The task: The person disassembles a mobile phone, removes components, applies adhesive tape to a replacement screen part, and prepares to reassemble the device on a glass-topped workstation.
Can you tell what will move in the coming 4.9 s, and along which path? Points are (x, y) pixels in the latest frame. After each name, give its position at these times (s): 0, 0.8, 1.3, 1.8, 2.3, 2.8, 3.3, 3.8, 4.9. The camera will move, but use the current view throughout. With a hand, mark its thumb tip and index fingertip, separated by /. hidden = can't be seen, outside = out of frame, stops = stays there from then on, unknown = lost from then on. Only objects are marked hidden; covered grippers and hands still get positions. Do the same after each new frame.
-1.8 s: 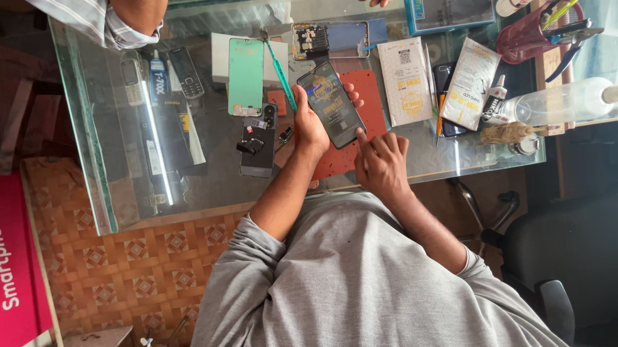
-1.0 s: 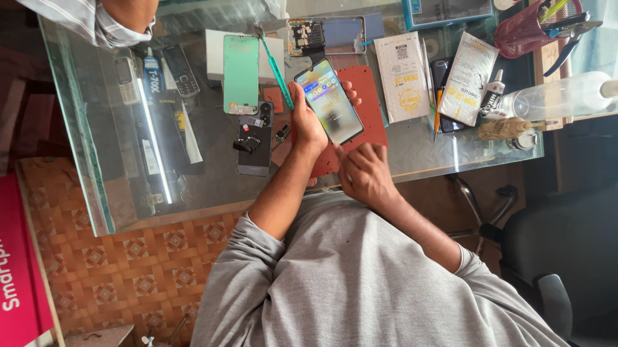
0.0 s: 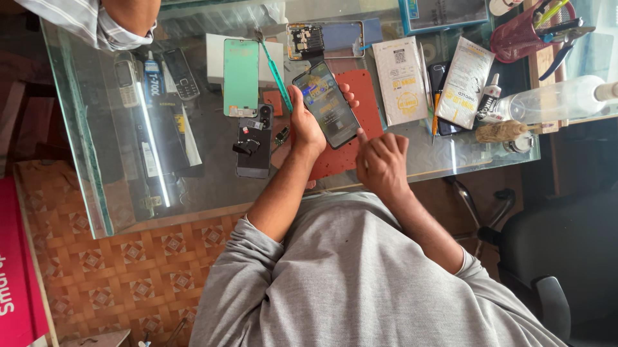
right hand: (356, 149)/(353, 139) (355, 151)/(349, 137) (350, 159)/(340, 143) (354, 155)/(346, 137) (359, 152)/(351, 134) (358, 152)/(350, 134) (354, 157)/(343, 145) (353, 153)/(344, 138) (344, 137)/(336, 114)

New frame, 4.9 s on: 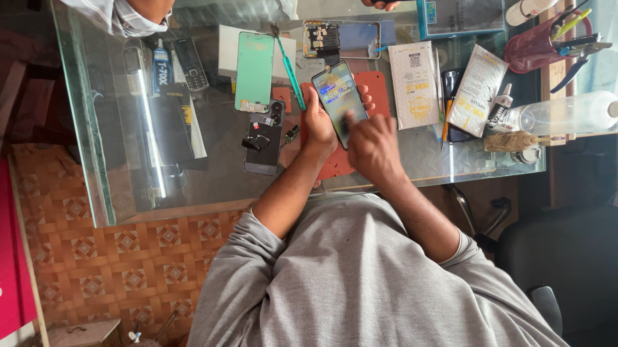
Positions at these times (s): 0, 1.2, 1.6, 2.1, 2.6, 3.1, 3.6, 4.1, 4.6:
left hand: (306, 84)/(350, 77) (318, 88)/(343, 81) (322, 89)/(341, 80) (314, 82)/(348, 80) (305, 82)/(347, 78) stops
right hand: (351, 137)/(345, 113) (348, 109)/(335, 86) (352, 97)/(347, 69) (346, 119)/(336, 96) (357, 158)/(348, 135) (364, 155)/(358, 132) (364, 155)/(359, 133) (354, 160)/(347, 139) (354, 160)/(348, 137)

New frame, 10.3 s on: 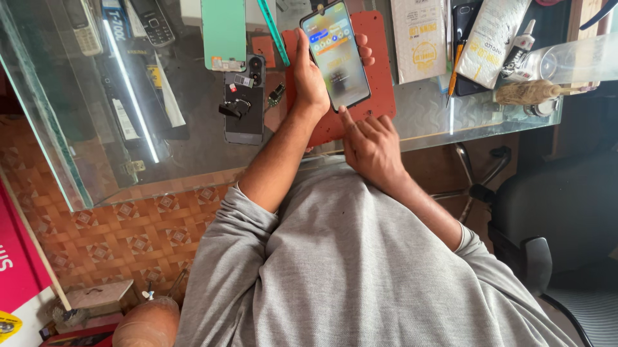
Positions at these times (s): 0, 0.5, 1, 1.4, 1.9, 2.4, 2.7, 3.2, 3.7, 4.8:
left hand: (294, 32)/(349, 30) (295, 32)/(350, 30) (297, 35)/(352, 35) (297, 32)/(354, 34) (300, 31)/(357, 34) (301, 31)/(358, 36) stops
right hand: (358, 127)/(350, 101) (353, 128)/(347, 103) (355, 114)/(354, 84) (343, 115)/(338, 85) (341, 100)/(342, 66) (342, 84)/(343, 47) (340, 81)/(337, 43) (346, 73)/(341, 29) (345, 67)/(345, 16) (391, 61)/(394, 35)

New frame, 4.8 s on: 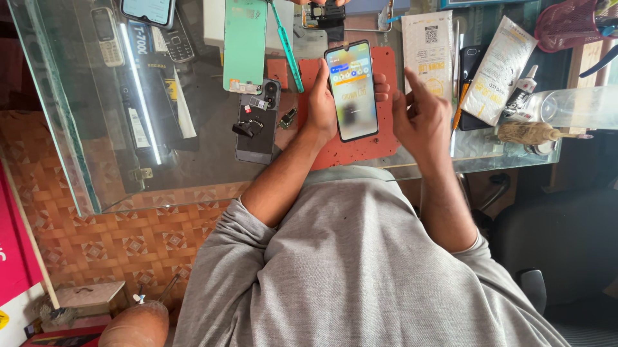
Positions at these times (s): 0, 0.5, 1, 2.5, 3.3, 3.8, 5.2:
smartphone with open back: (351, 91) (361, 90) (342, 95) (335, 86) (376, 84) (389, 91) (383, 85)
black keypad phone: hidden hidden hidden (156, 178) (148, 176) (169, 216) (182, 113)
left hand: (320, 60)/(371, 64) (326, 66)/(356, 57) (309, 67)/(360, 53) (291, 60)/(347, 40) (165, 182)/(144, 196) (150, 200)/(161, 197) (253, 220)/(253, 220)
right hand: (399, 93)/(404, 69) (362, 112)/(372, 105) (372, 105)/(375, 83) (373, 108)/(368, 97) (382, 96)/(378, 80) (392, 102)/(389, 82) (397, 105)/(394, 75)

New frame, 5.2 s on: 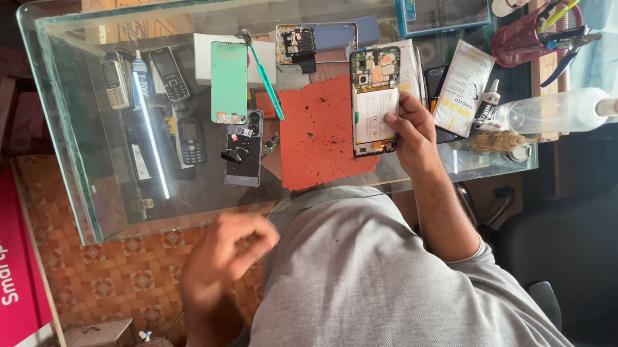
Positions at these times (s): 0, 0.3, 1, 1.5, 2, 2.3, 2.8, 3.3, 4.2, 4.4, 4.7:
smartphone with open back: (376, 101) (344, 115) (334, 106) (345, 106) (354, 108) (352, 106) (354, 109) (349, 105) (349, 109) (343, 108) (348, 105)
left hand: (266, 234)/(266, 235) (339, 115)/(342, 95) (335, 98)/(345, 78) (345, 99)/(356, 79) (357, 100)/(366, 78) (357, 99)/(365, 78) (357, 102)/(365, 81) (351, 97)/(365, 80) (353, 99)/(364, 80) (336, 92)/(365, 78) (283, 95)/(351, 63)
right hand: (390, 117)/(385, 92) (363, 124)/(363, 97) (377, 134)/(379, 126) (381, 136)/(383, 127) (383, 133)/(387, 126) (383, 133)/(388, 124) (380, 136)/(387, 131) (381, 137)/(384, 131) (380, 134)/(384, 129) (391, 129)/(390, 118) (360, 160)/(390, 105)

